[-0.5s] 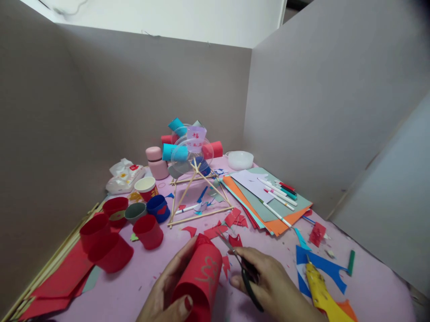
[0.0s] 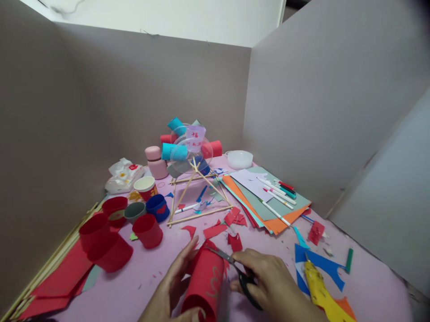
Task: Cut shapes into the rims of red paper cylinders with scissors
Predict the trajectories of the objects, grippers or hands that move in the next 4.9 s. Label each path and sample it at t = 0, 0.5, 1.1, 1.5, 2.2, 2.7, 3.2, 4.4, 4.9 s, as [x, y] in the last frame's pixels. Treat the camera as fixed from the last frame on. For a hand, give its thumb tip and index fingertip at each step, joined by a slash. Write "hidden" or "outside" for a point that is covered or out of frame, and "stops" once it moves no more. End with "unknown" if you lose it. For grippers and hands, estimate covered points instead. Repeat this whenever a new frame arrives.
red paper cylinder with gold writing: [204, 284] [203, 284] [201, 280] [196, 278] [195, 271] [209, 279] [213, 266] [202, 257] [205, 261]
black-handled scissors: [238, 269] [237, 264] [235, 267] [232, 269] [231, 267] [239, 268] [248, 257] [240, 267] [242, 264]
left hand: [194, 303]/[195, 242] [194, 296]/[193, 241] [195, 296]/[193, 241] [185, 283]/[188, 238] [180, 273]/[188, 237] unknown
right hand: [232, 288]/[230, 275] [231, 282]/[232, 280] [230, 289]/[232, 283] [225, 292]/[224, 274] [223, 283]/[219, 263] outside/[225, 243] [239, 293]/[229, 241] [221, 306]/[227, 244] [219, 298]/[229, 240]

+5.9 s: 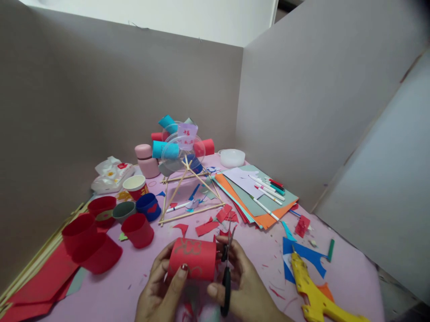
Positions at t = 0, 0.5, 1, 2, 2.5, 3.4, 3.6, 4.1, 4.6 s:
red paper cylinder with gold writing: [193, 259] [186, 257] [182, 258] [209, 264] [204, 264] [218, 278] [216, 284] [214, 277] [211, 277]
black-handled scissors: [226, 264] [229, 257] [225, 253] [239, 247] [239, 253] [245, 244] stops
left hand: [185, 262]/[188, 260] [182, 265]/[183, 265] [186, 269]/[187, 264] [207, 297]/[183, 244] [195, 283]/[183, 233] [202, 267]/[205, 281] [206, 273]/[204, 286] [200, 269]/[207, 262] [202, 299]/[201, 247]
right hand: [204, 292]/[216, 241] [211, 271]/[218, 238] [213, 261]/[213, 247] [226, 270]/[223, 233] [226, 274]/[223, 235] [227, 250]/[232, 239] [227, 251]/[231, 240] [227, 251]/[231, 240] [228, 249]/[234, 237]

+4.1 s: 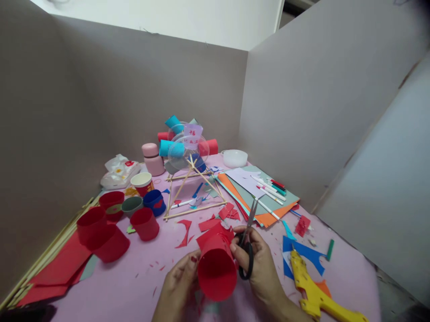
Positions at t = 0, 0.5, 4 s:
red paper cylinder with gold writing: [216, 267] [214, 266] [222, 244]
left hand: [204, 258]/[210, 254] [206, 283]/[205, 239] [238, 282]/[188, 243]

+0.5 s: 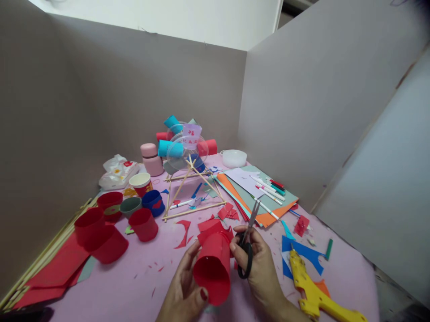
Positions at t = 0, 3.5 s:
red paper cylinder with gold writing: [213, 267] [221, 245]
left hand: [205, 284]/[204, 240] [237, 283]/[187, 243]

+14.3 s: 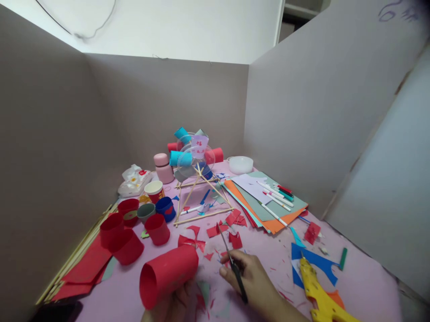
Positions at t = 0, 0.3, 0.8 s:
red paper cylinder with gold writing: [169, 275] [188, 271] [184, 275]
left hand: [171, 271]/[173, 242] [189, 259]/[184, 254] [166, 250]/[161, 233]
right hand: [219, 273]/[220, 265] [219, 263]/[222, 263] [217, 286]/[213, 269]

